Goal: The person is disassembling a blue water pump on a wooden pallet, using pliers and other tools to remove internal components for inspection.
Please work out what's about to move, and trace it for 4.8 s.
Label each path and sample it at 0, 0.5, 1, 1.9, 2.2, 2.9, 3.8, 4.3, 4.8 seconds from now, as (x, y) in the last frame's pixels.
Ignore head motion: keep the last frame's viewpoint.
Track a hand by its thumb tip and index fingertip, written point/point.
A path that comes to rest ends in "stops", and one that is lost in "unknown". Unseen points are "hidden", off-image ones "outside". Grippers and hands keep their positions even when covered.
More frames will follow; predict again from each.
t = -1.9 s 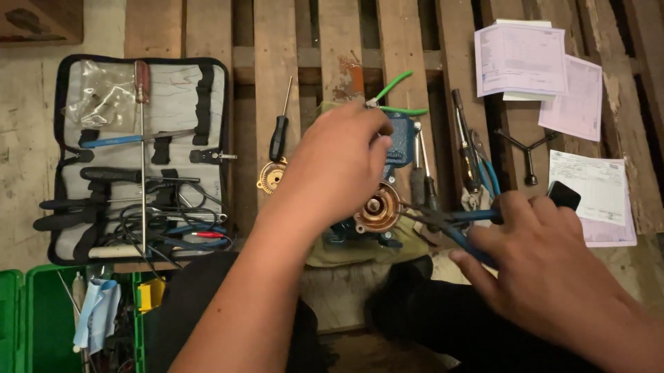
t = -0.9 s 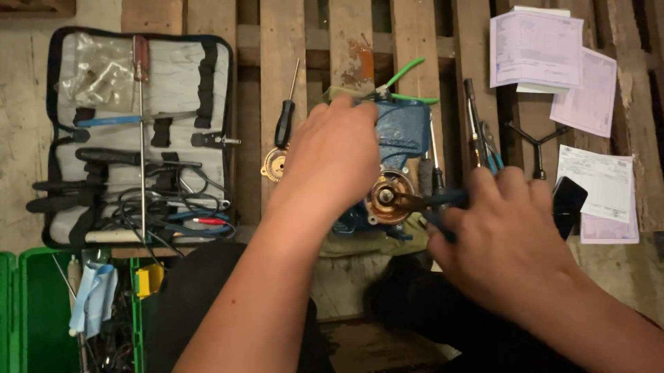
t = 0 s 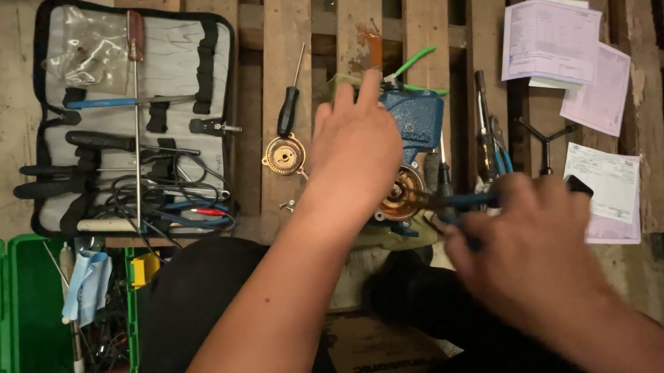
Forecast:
right hand: (450, 231)/(470, 226) (454, 235)/(474, 219) (447, 234)/(469, 222) (460, 239)/(476, 234) (449, 236)/(465, 232) (455, 241)/(469, 238) (455, 242)/(466, 240) (455, 241)/(465, 236) (455, 239)/(462, 235)

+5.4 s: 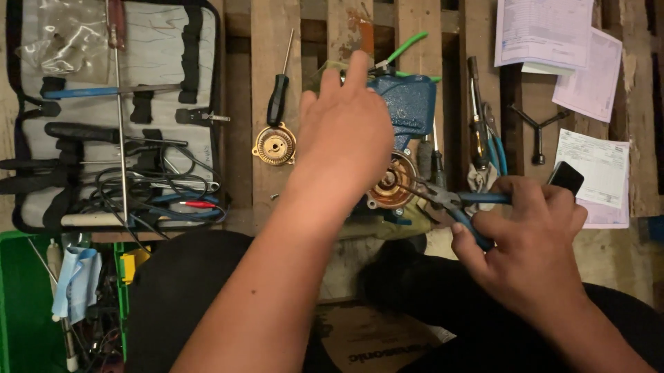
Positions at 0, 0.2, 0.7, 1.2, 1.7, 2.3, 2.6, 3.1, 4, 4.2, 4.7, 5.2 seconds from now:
blue-handled long-nose pliers: (452, 201) (449, 201) (443, 204) (445, 202) (440, 205) (437, 206) (439, 207) (440, 201) (432, 200) stops
right hand: (461, 232)/(476, 232) (455, 231)/(469, 221) (447, 234)/(461, 226) (455, 232)/(453, 237) (449, 238)/(461, 233) (445, 234)/(452, 230) (444, 234)/(459, 235) (446, 232)/(451, 222) (434, 225)/(452, 225) (434, 226)/(447, 220) (438, 230)/(454, 231) (432, 226)/(449, 226)

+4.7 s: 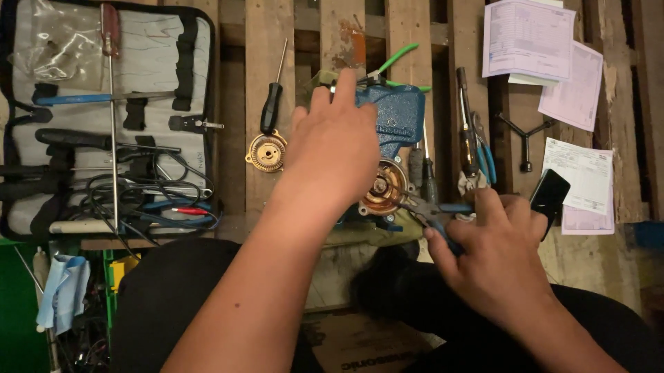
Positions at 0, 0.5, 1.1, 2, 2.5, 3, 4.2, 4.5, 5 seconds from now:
blue-handled long-nose pliers: (431, 210) (427, 209) (427, 211) (429, 210) (433, 208) (458, 198) (440, 205) (434, 204) (429, 207)
left hand: (358, 138)/(357, 126) (355, 142)/(356, 131) (357, 136)/(357, 128) (374, 154)/(382, 143) (388, 167)/(384, 169) (398, 172)/(391, 172) (378, 162)/(376, 162) (348, 157)/(355, 152) (354, 170)/(361, 160)
right hand: (431, 236)/(447, 237) (425, 232)/(442, 232) (423, 233)/(439, 231) (428, 233)/(442, 236) (430, 230)/(446, 228) (461, 225)/(476, 230) (442, 230)/(459, 230) (431, 225)/(453, 226) (430, 231)/(441, 230)

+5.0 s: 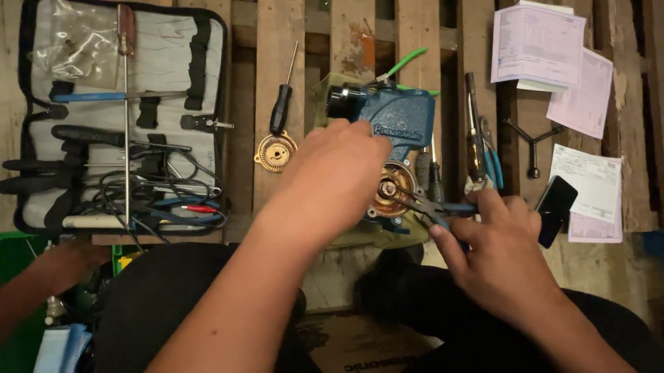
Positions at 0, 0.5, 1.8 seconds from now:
blue-handled long-nose pliers: (436, 209) (433, 211) (463, 211)
left hand: (362, 171)/(369, 161) (393, 178)/(389, 177) (394, 118)/(397, 114)
right hand: (436, 233)/(447, 233) (432, 233)/(450, 231) (467, 238)/(482, 247)

